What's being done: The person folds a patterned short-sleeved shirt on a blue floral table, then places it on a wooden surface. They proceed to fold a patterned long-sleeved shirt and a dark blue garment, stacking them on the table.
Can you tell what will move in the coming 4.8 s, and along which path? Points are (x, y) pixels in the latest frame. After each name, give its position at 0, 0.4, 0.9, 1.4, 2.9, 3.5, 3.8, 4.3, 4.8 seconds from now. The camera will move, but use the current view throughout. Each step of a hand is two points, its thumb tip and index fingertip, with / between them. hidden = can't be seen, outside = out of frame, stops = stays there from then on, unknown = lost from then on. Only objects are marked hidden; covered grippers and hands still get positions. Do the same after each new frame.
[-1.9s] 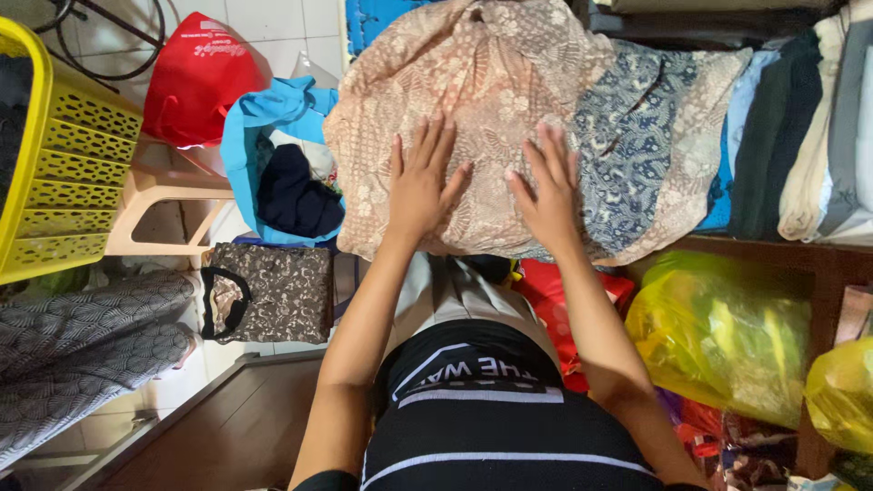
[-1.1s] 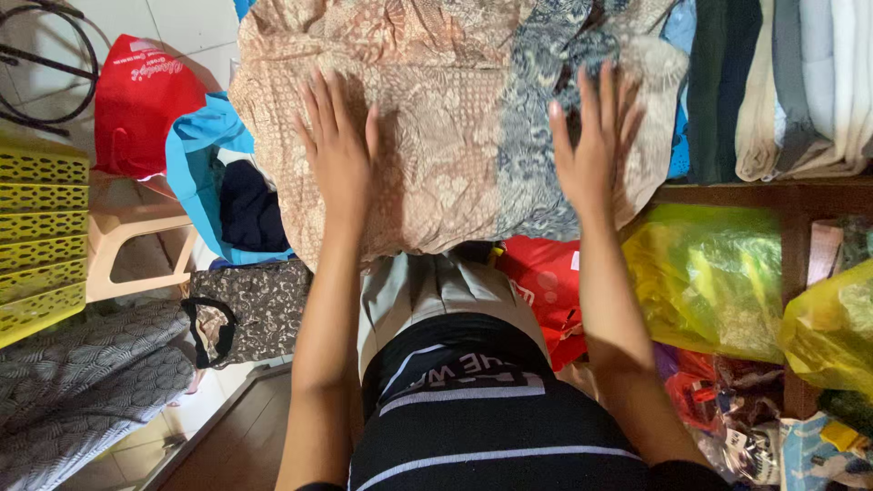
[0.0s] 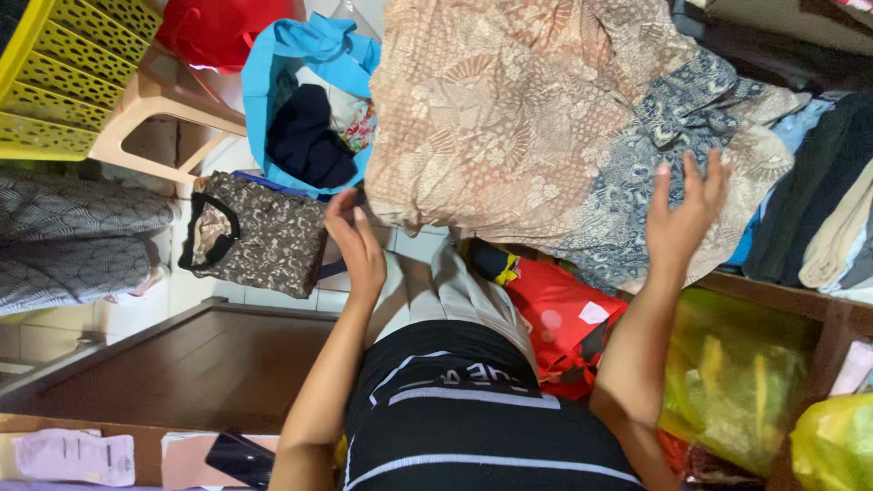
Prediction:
peach and blue patterned shirt: (552, 123) (585, 143) (535, 177) (552, 171) (529, 107) (538, 112) (543, 110) (544, 128) (535, 138)
left hand: (361, 211)/(347, 189) (440, 230)/(438, 214) (427, 278)/(451, 276) (375, 229)/(390, 162) (474, 169)/(466, 154) (471, 112)/(463, 99) (467, 150)/(472, 114) (407, 175)/(392, 116) (398, 188)/(380, 118)
right hand: (660, 168)/(681, 150) (493, 251)/(514, 220) (437, 326)/(450, 289) (550, 369)/(561, 359) (544, 287)/(573, 270) (717, 281)/(770, 267) (707, 250)/(735, 245) (693, 275)/(709, 271) (698, 271)/(728, 274)

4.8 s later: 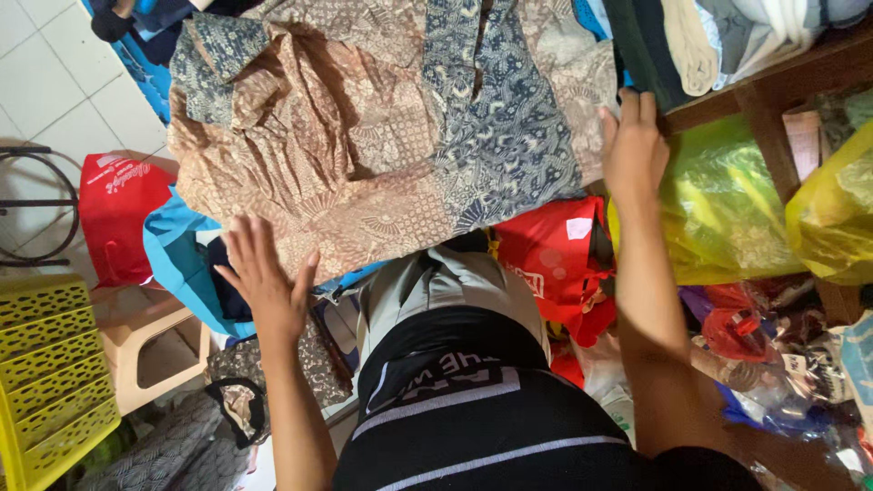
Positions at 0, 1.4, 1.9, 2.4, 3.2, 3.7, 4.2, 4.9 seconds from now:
peach and blue patterned shirt: (382, 130) (393, 127) (399, 119) (349, 112) (343, 112) (396, 136) (404, 141) (424, 113)
left hand: (317, 257)/(257, 221) (287, 279)/(292, 276) (283, 271)/(280, 280) (257, 264)/(249, 262) (249, 266)/(247, 260) (304, 249)/(288, 211) (303, 247)/(304, 221) (390, 192)/(341, 151)
right hand: (602, 109)/(626, 89) (415, 174)/(420, 130) (403, 125)/(383, 90) (265, 77)/(195, 54) (447, 60)/(473, 31) (513, 139)/(528, 129) (524, 162)/(541, 129) (440, 154)/(447, 109)

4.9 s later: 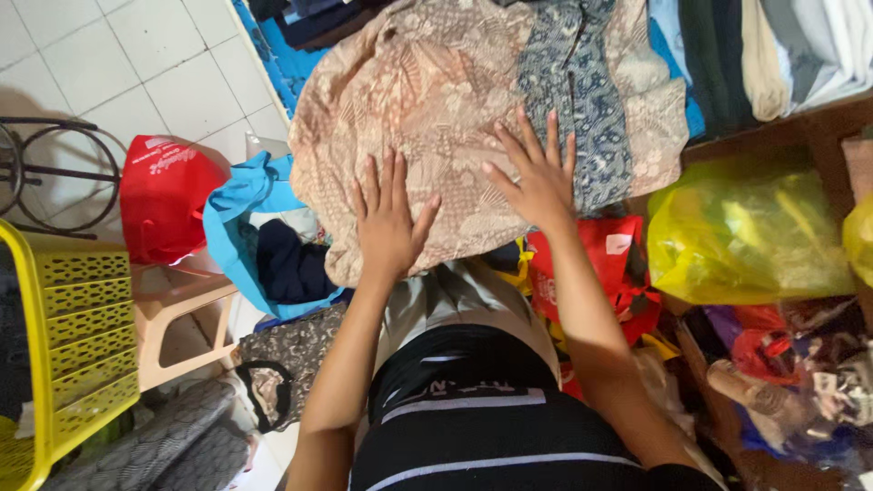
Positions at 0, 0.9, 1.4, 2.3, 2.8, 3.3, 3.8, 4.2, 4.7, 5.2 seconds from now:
peach and blue patterned shirt: (477, 130) (428, 126) (428, 170) (465, 176) (462, 173) (473, 158) (480, 149) (480, 149) (480, 149) (449, 159)
left hand: (437, 200)/(396, 156) (285, 146)/(268, 128) (249, 135)/(251, 129) (439, 184)/(416, 136) (440, 188)/(411, 140) (435, 176)/(432, 140) (432, 147)/(416, 113) (437, 147)/(409, 107) (417, 147)/(403, 106) (268, 185)/(270, 156)
right hand: (487, 170)/(498, 128) outside (452, 250)/(452, 249) (506, 67)/(550, 43) (594, 142)/(657, 132) (639, 66)/(652, 88) (584, 54)/(601, 9) (578, 58)/(596, 16) (576, 45)/(594, 16) (450, 271)/(458, 245)

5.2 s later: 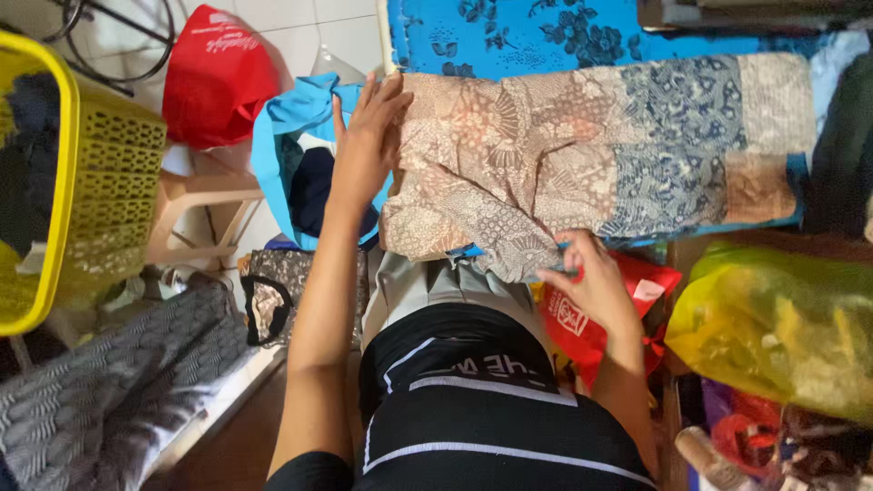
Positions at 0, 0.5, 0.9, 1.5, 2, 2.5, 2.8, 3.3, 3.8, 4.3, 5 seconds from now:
peach and blue patterned shirt: (580, 157) (562, 172) (569, 176) (559, 159) (567, 169) (555, 158) (547, 166) (625, 164) (489, 141) (471, 166) (477, 164)
left hand: (400, 124)/(414, 94) (415, 209)/(439, 197) (435, 206)/(443, 189) (412, 137)/(397, 138) (546, 196)/(533, 126) (560, 205)/(544, 128) (570, 221)/(569, 145) (642, 227)/(649, 128) (463, 133)/(511, 130) (395, 173)/(370, 142) (383, 164)/(350, 138)
right hand: (540, 269)/(556, 246) (569, 336)/(587, 303) (647, 327)/(660, 314) (673, 153)/(697, 123) (594, 155)/(613, 115) (748, 148)/(794, 152) (738, 155)/(760, 153) (865, 146)/outside (516, 154)/(549, 127) (483, 160)/(501, 116) (514, 149)/(545, 102)

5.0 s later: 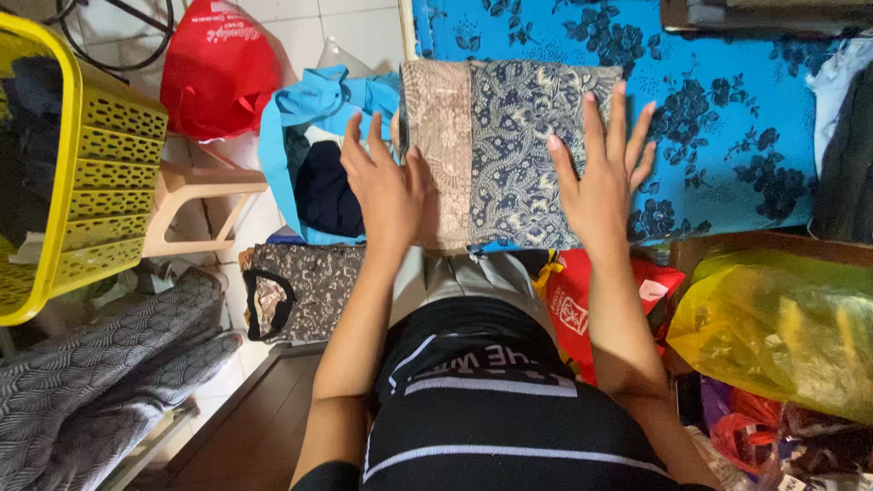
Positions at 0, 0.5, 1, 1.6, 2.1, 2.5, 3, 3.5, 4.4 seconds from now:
peach and blue patterned shirt: (507, 154) (507, 154) (507, 154) (507, 154) (514, 155) (518, 152) (519, 134) (587, 75) (539, 118)
left hand: (416, 153)/(385, 125) (485, 148)/(460, 100) (467, 148)/(438, 106) (474, 148)/(442, 105) (471, 143)/(441, 101) (454, 125)/(418, 38) (422, 125)/(410, 80) (442, 164)/(465, 137) (517, 116)/(508, 66)
right hand: (549, 143)/(583, 96) (499, 153)/(498, 109) (559, 116)/(574, 76) (535, 180)/(554, 134) (583, 143)/(589, 118) (594, 146)/(604, 113) (617, 115)/(636, 88) (741, 121)/(743, 127) (602, 115)/(614, 77)

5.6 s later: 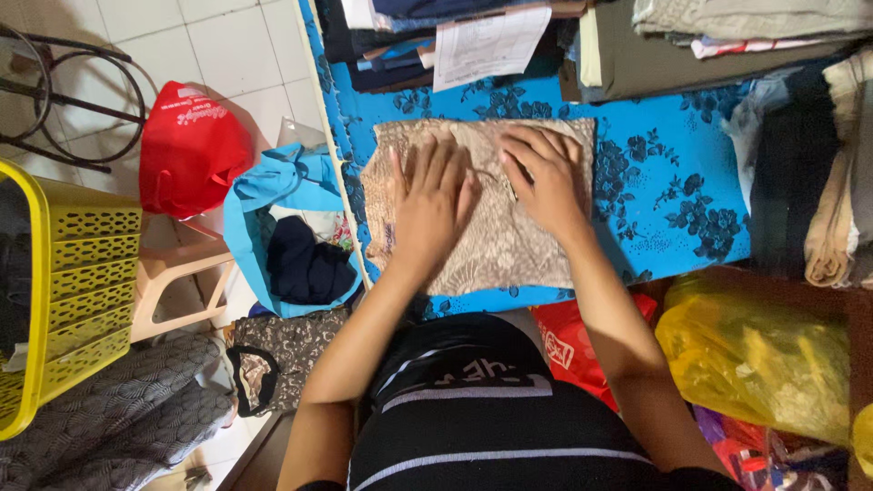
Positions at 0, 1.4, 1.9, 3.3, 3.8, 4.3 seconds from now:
peach and blue patterned shirt: (480, 205) (480, 205) (508, 225) (364, 483) (258, 489) (296, 431)
left hand: (472, 183)/(458, 147) (456, 281)/(428, 220) (442, 274)/(402, 250) outside outside (308, 463)/(304, 474)
right hand: (503, 161)/(499, 142) (496, 250)/(503, 192) (561, 250)/(575, 206) (358, 487)/(353, 461) (247, 477)/(236, 459) (283, 436)/(292, 417)

